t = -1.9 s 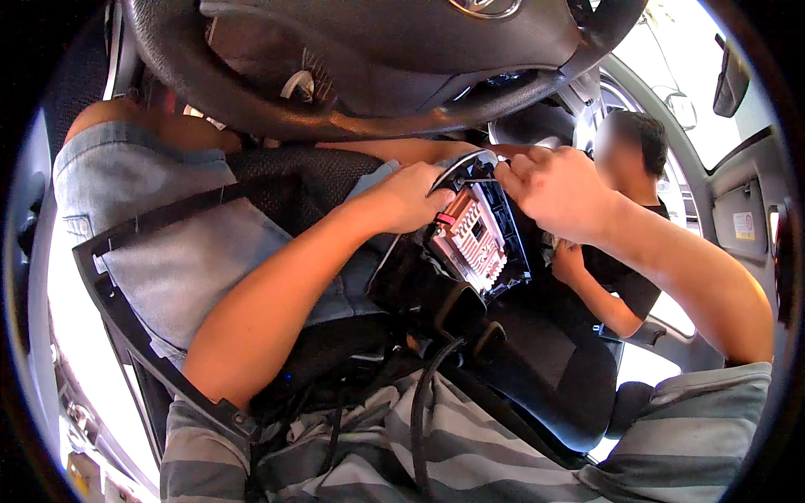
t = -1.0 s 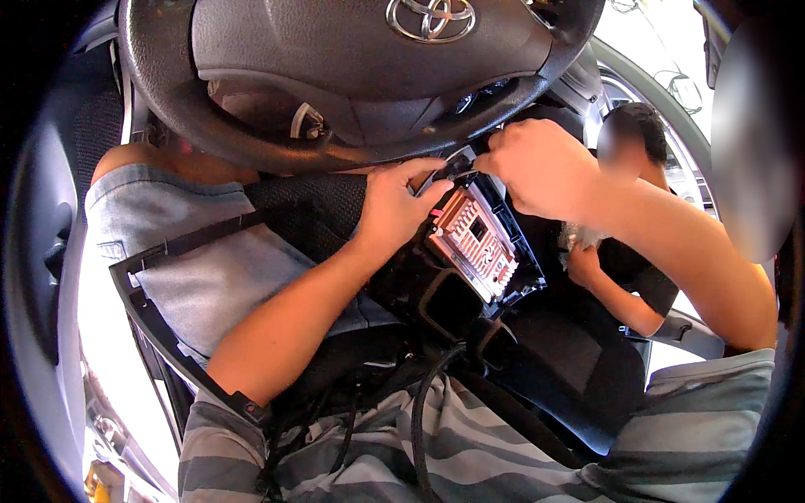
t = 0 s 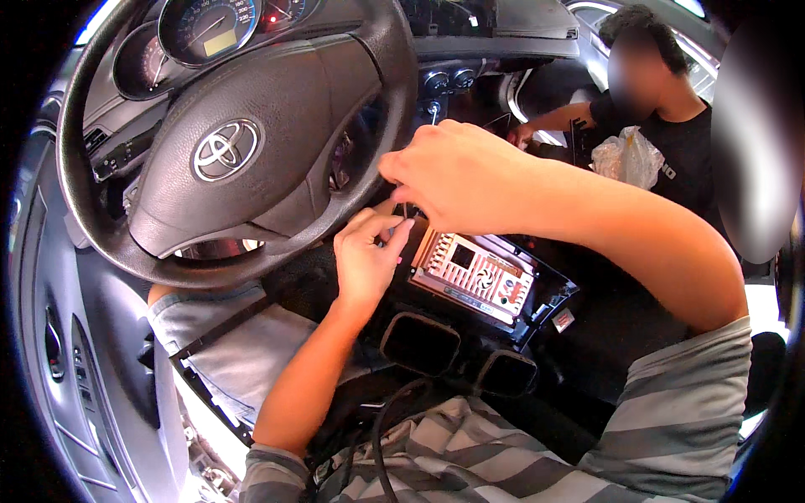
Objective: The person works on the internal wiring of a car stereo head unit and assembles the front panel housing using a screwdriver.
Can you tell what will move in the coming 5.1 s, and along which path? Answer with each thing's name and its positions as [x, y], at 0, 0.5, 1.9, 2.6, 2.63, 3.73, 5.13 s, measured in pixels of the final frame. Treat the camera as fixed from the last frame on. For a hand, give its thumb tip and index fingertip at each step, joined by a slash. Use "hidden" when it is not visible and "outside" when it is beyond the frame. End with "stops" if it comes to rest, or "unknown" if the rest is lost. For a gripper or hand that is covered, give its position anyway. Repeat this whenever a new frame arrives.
car stereo head unit in black vent panel: [474, 280] [470, 281] [440, 280] [429, 288] [429, 288] [486, 285] [496, 261]
screwdriver: [405, 210] [406, 211] [553, 244] [558, 245] [558, 245] [549, 251] [596, 256]
left hand: [403, 226]/[397, 221] [400, 231]/[398, 212] [395, 221]/[379, 218] [387, 220]/[376, 215] [387, 220]/[377, 215] [403, 219]/[402, 247] unknown
right hand: [401, 200]/[419, 182] [437, 222]/[408, 200] [565, 244]/[560, 244] [575, 246]/[567, 247] [574, 247]/[567, 247] [564, 252]/[557, 251] [607, 253]/[603, 243]

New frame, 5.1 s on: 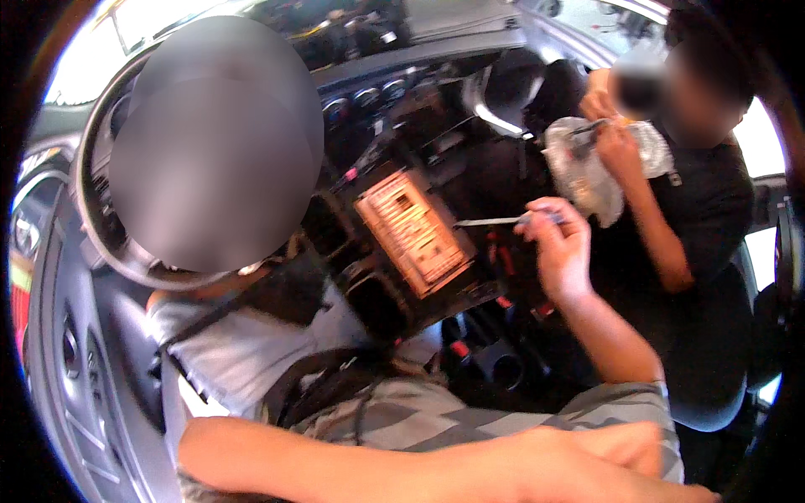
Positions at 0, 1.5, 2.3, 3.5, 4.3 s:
screwdriver: [514, 220] [425, 333] [427, 322] [405, 340] [431, 337]
right hand: [526, 214]/[522, 205] [421, 339]/[429, 324] [417, 324]/[431, 315] [407, 348]/[413, 355] [426, 343]/[442, 336]

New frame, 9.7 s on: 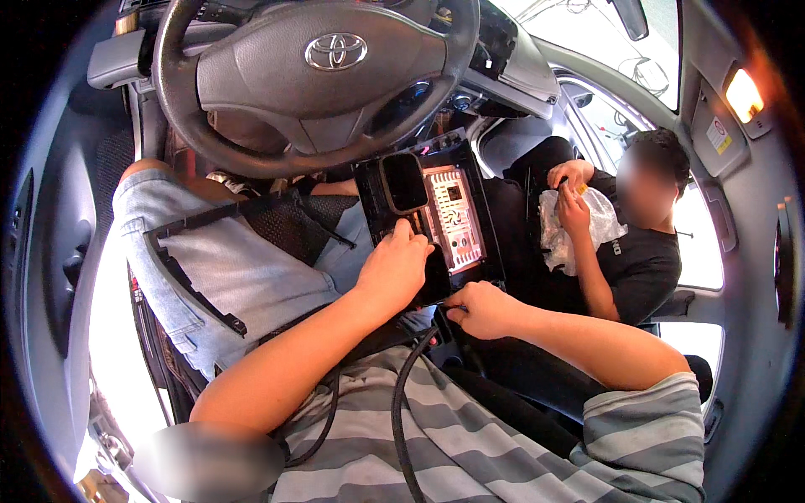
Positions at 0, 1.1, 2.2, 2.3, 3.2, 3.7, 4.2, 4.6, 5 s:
car stereo head unit in black vent panel: [448, 221] [448, 220] [430, 219] [429, 218] [436, 218] [435, 219] [441, 221] [449, 221] [427, 221]
screwdriver: [445, 307] [447, 306] hidden hidden hidden hidden hidden hidden [450, 347]
left hand: [426, 251]/[419, 248] [428, 252]/[419, 251] [404, 244]/[403, 237] [404, 244]/[403, 237] [412, 243]/[411, 236] [415, 245]/[411, 240] [421, 250]/[427, 233] [435, 307]/[456, 294] [417, 322]/[415, 314]
right hand: [460, 315]/[454, 312] [455, 316]/[464, 310] [437, 312]/[433, 294] [447, 319]/[445, 302] [446, 312]/[447, 293] [452, 315]/[450, 299] [451, 327]/[446, 314] [452, 323]/[457, 313] [459, 334]/[457, 333]

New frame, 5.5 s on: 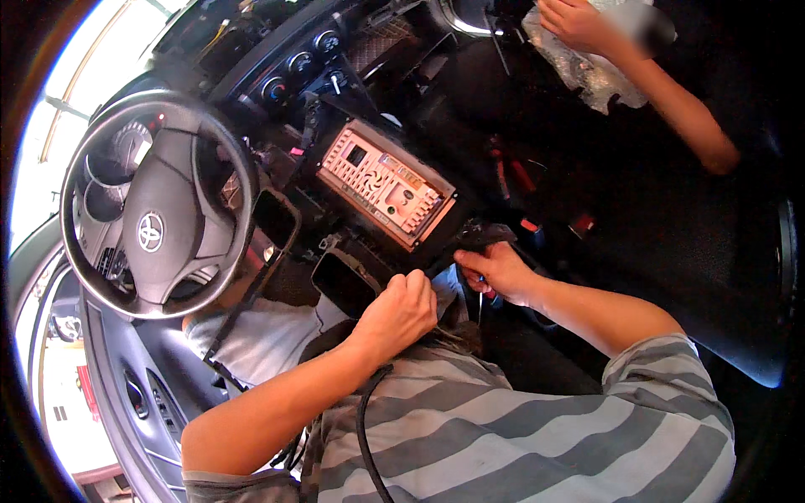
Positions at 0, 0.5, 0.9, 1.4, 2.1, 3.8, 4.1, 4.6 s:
car stereo head unit in black vent panel: [380, 187] [372, 189] [372, 189] [372, 189] [368, 194] [379, 187] [380, 188] [359, 200]
screwdriver: [481, 293] [503, 303] [506, 284] [472, 280] [462, 282] [462, 289] [465, 291] [482, 286]
short black plastic trim strip: [463, 248] [477, 270] [463, 268] [440, 262] [436, 264] [450, 245] [439, 256] [440, 258]
left hand: [414, 308]/[407, 301] [397, 288]/[385, 284] [269, 270]/[289, 268] [296, 293]/[300, 275] [326, 272]/[315, 258] [432, 276]/[427, 258] [441, 265]/[426, 266] [374, 243]/[366, 255]
right hand: [456, 255]/[472, 272] [497, 245]/[499, 258] [501, 235]/[503, 247] [474, 241]/[469, 246] [462, 244]/[459, 249] [454, 250]/[456, 265] [461, 252]/[458, 260] [473, 245]/[475, 242]

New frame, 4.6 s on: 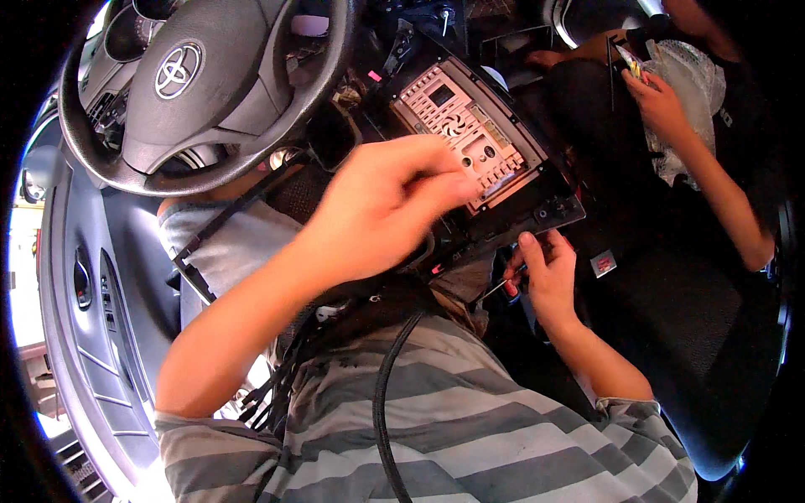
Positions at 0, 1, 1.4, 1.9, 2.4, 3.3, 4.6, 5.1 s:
car stereo head unit in black vent panel: [460, 136] [435, 140] [439, 136] [470, 137] [475, 149] [462, 147] [468, 151] [475, 150]
screwdriver: [509, 278] hidden hidden hidden hidden hidden [602, 170] [608, 170]
L-shaped black plastic trim: [226, 215] [230, 221] [240, 212] [441, 121] [506, 140] [452, 144] [475, 141] [489, 129]
short black plastic trim strip: [513, 234] [516, 258] [516, 258] [516, 258] hidden hidden hidden hidden
left hand: [459, 188]/[437, 197] [201, 258]/[191, 243] [165, 259]/[161, 242] [262, 112]/[286, 13] [473, 112]/[500, 91] [367, 116]/[366, 65] [364, 93]/[356, 69] [379, 66]/[376, 55]
right hand: [518, 235]/[517, 233] [540, 144]/[545, 129] [541, 148]/[541, 133] [542, 145]/[541, 129] [544, 157]/[527, 134] [562, 178]/[546, 142] [572, 181]/[565, 152] [573, 181]/[567, 154]

